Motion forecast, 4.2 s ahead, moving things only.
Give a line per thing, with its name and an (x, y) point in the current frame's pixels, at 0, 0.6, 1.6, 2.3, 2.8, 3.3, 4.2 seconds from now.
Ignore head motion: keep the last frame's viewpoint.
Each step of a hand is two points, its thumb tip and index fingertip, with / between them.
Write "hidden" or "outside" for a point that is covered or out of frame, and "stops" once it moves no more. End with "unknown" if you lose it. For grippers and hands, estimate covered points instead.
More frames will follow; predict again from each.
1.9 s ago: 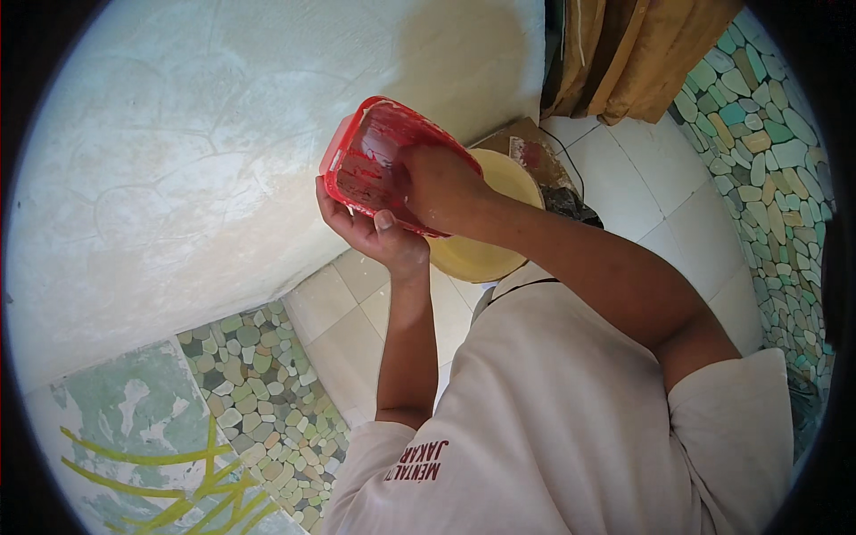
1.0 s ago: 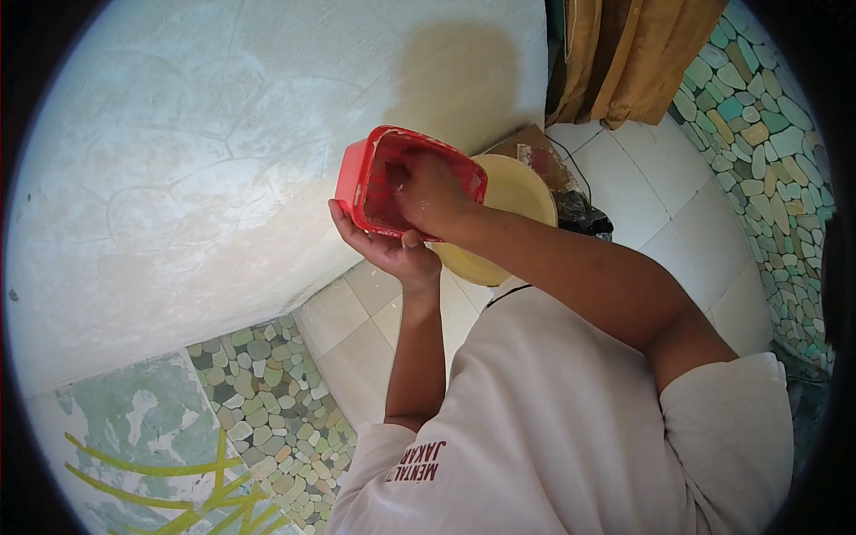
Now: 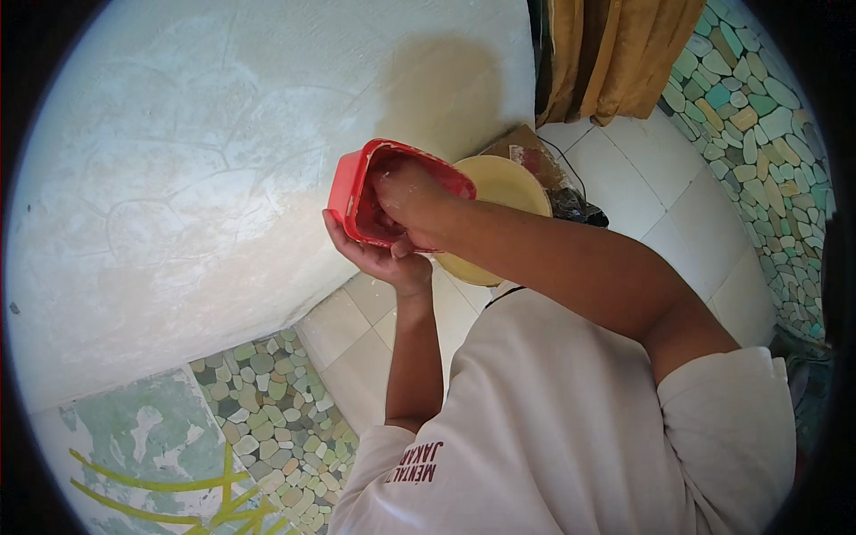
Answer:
red plastic tub: (391, 195) (381, 199) (388, 209) (401, 202) (380, 205) (422, 202) (434, 196)
left hand: (406, 252)/(327, 211) (386, 258)/(307, 221) (391, 270)/(320, 223) (413, 265)/(334, 215) (380, 265)/(308, 213) (367, 191)/(387, 162) (378, 172)/(397, 159)
right hand: (378, 182)/(364, 185) (389, 191)/(377, 196) (392, 204)/(376, 199) (388, 191)/(372, 187) (413, 214)/(402, 215) (406, 200)/(401, 189) (419, 195)/(422, 197)

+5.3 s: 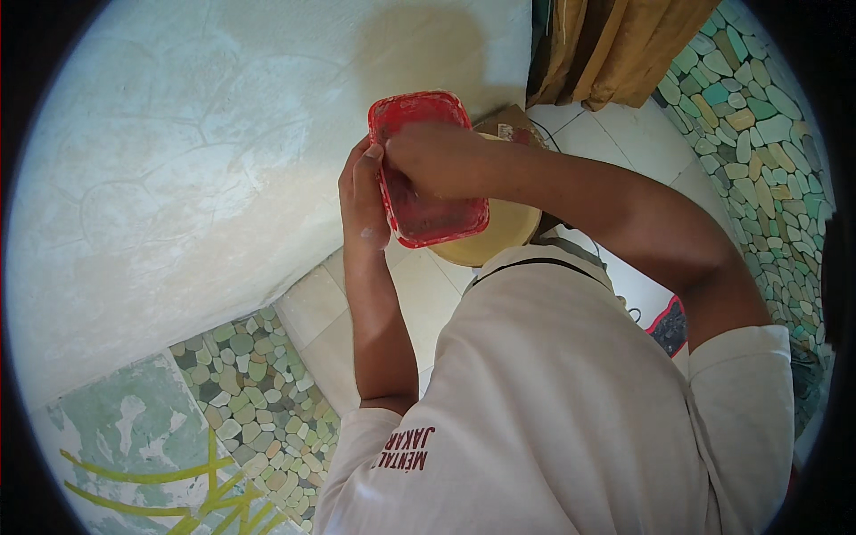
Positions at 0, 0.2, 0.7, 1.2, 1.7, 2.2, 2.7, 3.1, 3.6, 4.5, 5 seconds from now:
red plastic tub: (427, 173) (427, 176) (417, 170) (405, 154) (401, 146) (402, 145) (401, 147) (400, 148) (398, 153) stops
left hand: (368, 148)/(388, 134) (367, 152)/(387, 136) (359, 156)/(367, 128) (378, 162)/(336, 130) (365, 180)/(337, 141) (360, 177)/(342, 139) (359, 183)/(340, 141) (367, 182)/(338, 142) (369, 190)/(336, 148) (339, 185)/(351, 143) (363, 189)/(332, 152)
right hand: (414, 181)/(410, 181) (419, 190)/(413, 189) (431, 195)/(427, 197) (408, 162)/(420, 149) (374, 153)/(382, 149) (373, 163)/(378, 159) (368, 162)/(371, 156) (371, 165)/(380, 162) (370, 163)/(370, 156) (389, 193)/(392, 188) (372, 168)/(375, 157)

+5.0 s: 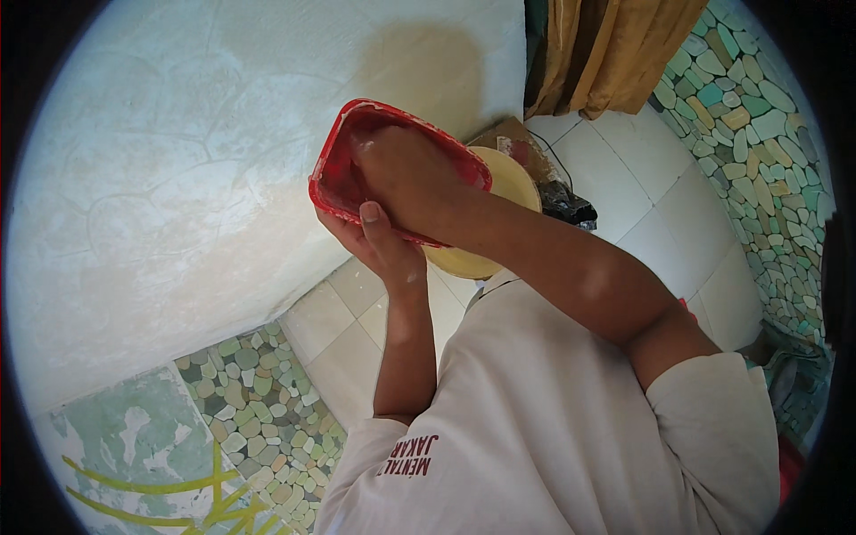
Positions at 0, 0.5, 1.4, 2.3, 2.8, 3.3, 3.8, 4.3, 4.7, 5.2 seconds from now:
red plastic tub: (391, 171) (385, 175) (376, 162) (388, 156) (426, 178) (437, 185) (440, 181) (432, 155) (407, 145) (388, 157)
left hand: (361, 206)/(331, 170) (350, 211)/(333, 170) (342, 190)/(319, 155) (356, 174)/(332, 147) (389, 135)/(377, 129) (424, 149)/(379, 128) (440, 147)/(389, 123) (428, 134)/(368, 104) (419, 152)/(336, 115) (405, 177)/(312, 146)
right hand: (370, 184)/(373, 174) (363, 196)/(367, 189) (360, 194)/(355, 187) (372, 175)/(376, 167) (473, 110)/(459, 103) (493, 153)/(489, 146) (506, 157)/(494, 152) (496, 216)/(482, 209) (469, 231)/(457, 226) (486, 199)/(472, 186)

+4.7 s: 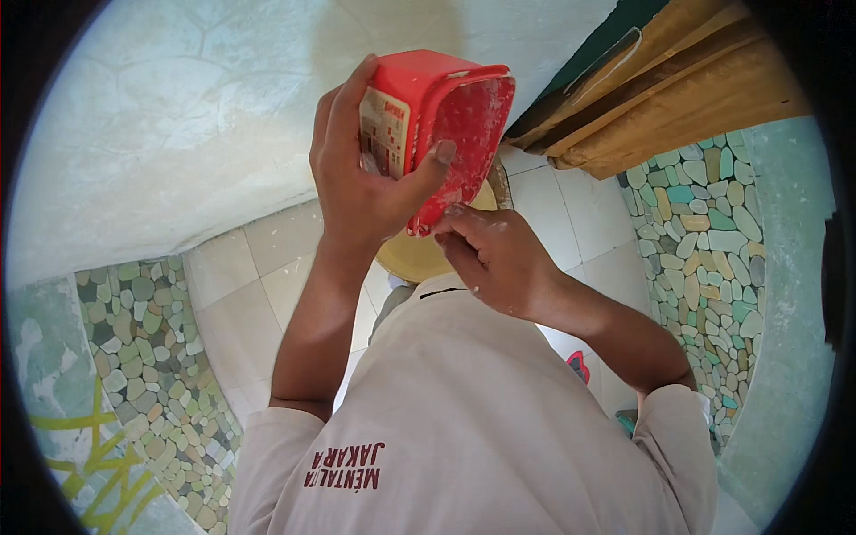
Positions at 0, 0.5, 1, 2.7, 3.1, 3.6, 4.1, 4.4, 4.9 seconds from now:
red plastic tub: (439, 134) (418, 136) (404, 139) hidden (340, 167) (344, 159) (348, 150) (350, 146) (451, 144)
left hand: (446, 146)/(382, 66) (427, 166)/(338, 85) (415, 208)/(286, 115) unknown
right hand: (451, 241)/(441, 231) (472, 214)/(462, 196) (445, 211)/(442, 193) (414, 241)/(409, 229) (416, 239)/(411, 224) (397, 241)/(388, 223) (406, 219)/(402, 210) (456, 191)/(449, 181) (521, 151)/(516, 147)

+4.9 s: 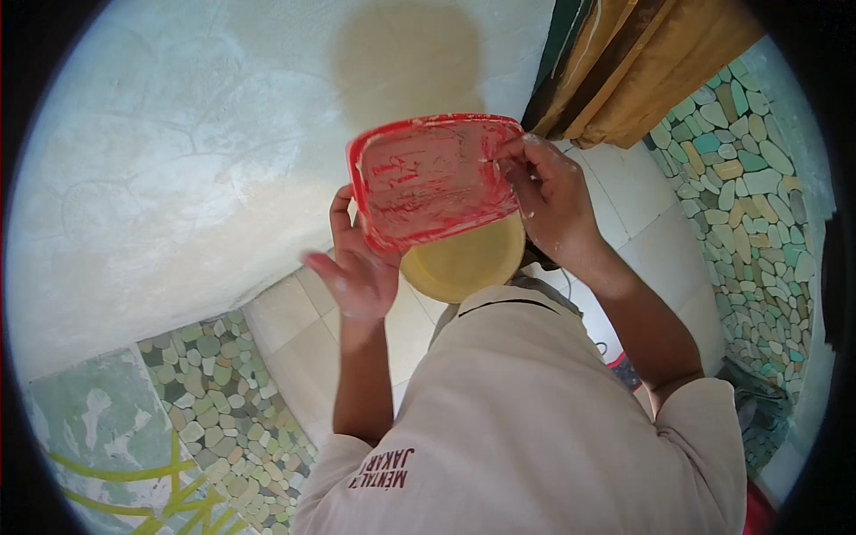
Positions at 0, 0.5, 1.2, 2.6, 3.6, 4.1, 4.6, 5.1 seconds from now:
red plastic tub: (436, 181) (443, 250) (421, 235) (420, 240) (426, 238) (429, 239) (418, 249) (414, 247)
left hand: (299, 257)/(342, 181) (385, 219)/(423, 204) (351, 225)/(386, 206) (360, 225)/(393, 203) (342, 236)/(373, 218) (346, 231)/(380, 211) (349, 243)/(383, 185) (329, 242)/(358, 214)
right hand: (509, 165)/(503, 163) (486, 191)/(472, 180) (499, 198)/(484, 192) (511, 238)/(494, 228) (515, 234)/(500, 231) (525, 238)/(508, 235) (528, 248)/(511, 245) (522, 263)/(504, 261)

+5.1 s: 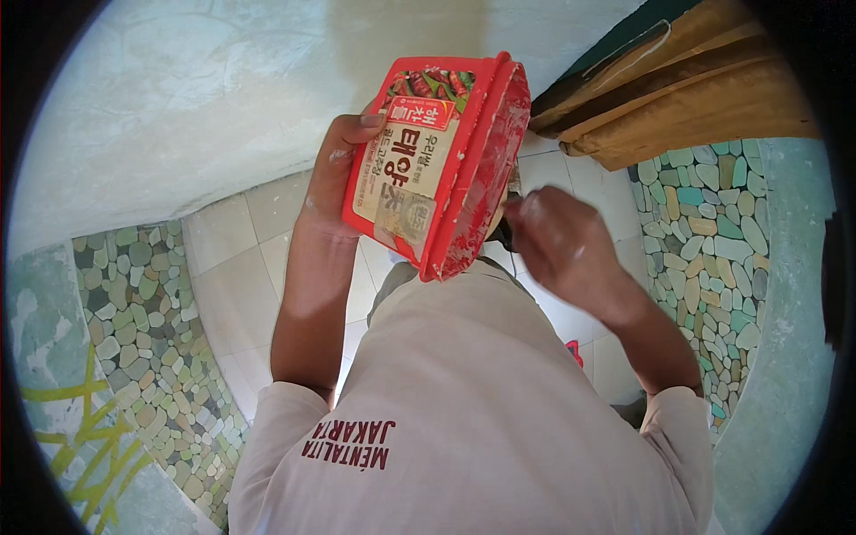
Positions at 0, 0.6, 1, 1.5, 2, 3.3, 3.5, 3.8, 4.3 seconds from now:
red plastic tub: (439, 162) (431, 158) (408, 169) (391, 160) (412, 163) (421, 139) (421, 136) (429, 145) (415, 157)
left hand: (341, 127)/(392, 105) (334, 126)/(392, 109) (315, 171)/(374, 59) (313, 194)/(345, 60) (327, 193)/(370, 62) (318, 125)/(400, 80) (318, 126)/(393, 79) (325, 128)/(400, 79) (336, 140)/(389, 78)
right hand: (529, 222)/(517, 212) (513, 246)/(507, 228) (481, 266)/(478, 250) (468, 265)/(464, 238) (469, 260)/(464, 235) (489, 206)/(481, 178) (491, 192)/(486, 168) (502, 154)/(500, 137) (474, 206)/(471, 190)

